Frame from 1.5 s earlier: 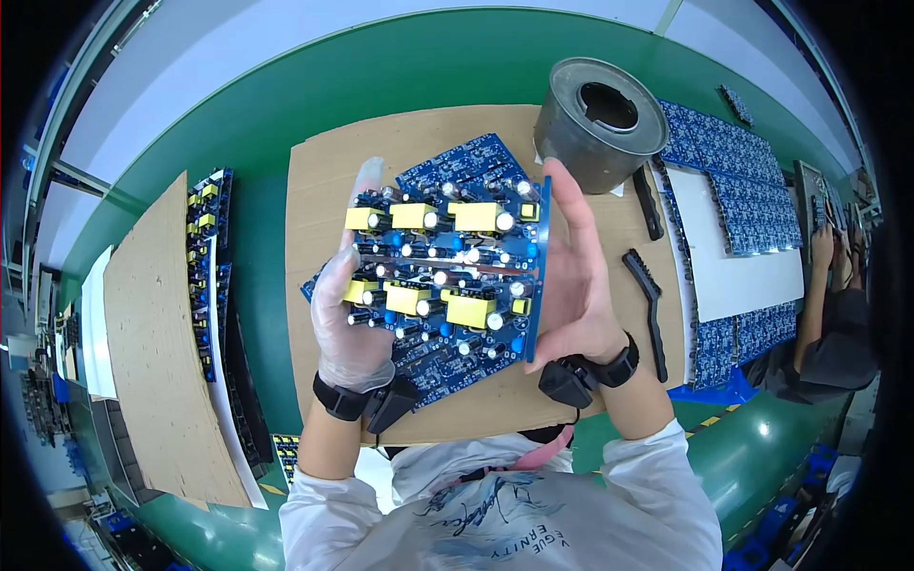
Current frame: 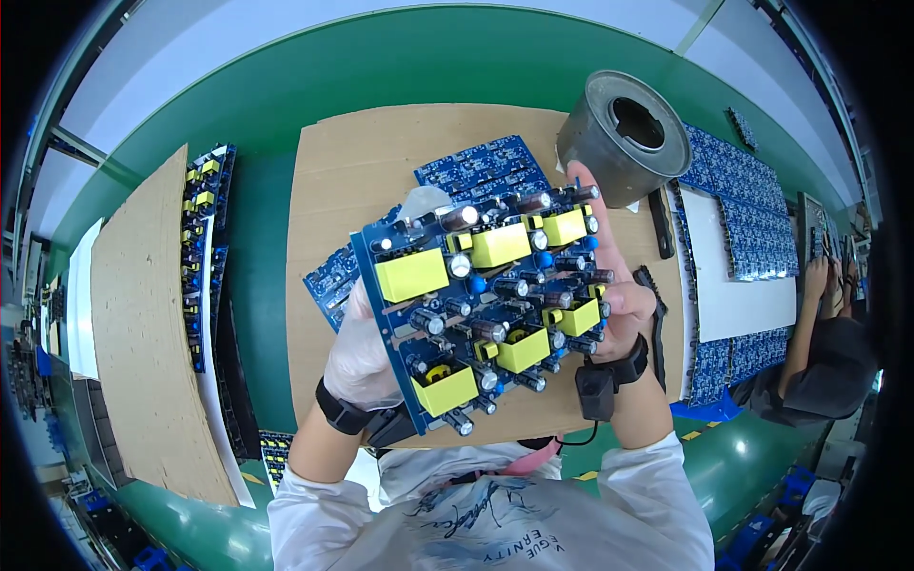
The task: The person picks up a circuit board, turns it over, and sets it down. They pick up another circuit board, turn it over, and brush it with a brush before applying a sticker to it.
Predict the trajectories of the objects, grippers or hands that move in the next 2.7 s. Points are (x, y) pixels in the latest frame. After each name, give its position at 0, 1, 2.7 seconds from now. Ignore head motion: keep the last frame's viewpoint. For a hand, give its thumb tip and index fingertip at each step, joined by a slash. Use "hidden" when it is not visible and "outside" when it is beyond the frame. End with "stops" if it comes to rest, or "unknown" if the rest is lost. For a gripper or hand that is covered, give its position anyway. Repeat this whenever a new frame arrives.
blue circuit board with yellow transformers: (486, 303) (483, 259) (407, 208)
left hand: (385, 329)/(424, 230) (395, 287)/(422, 229) (364, 207)/(402, 177)
right hand: (611, 305)/(560, 170) (604, 280)/(559, 169) unknown

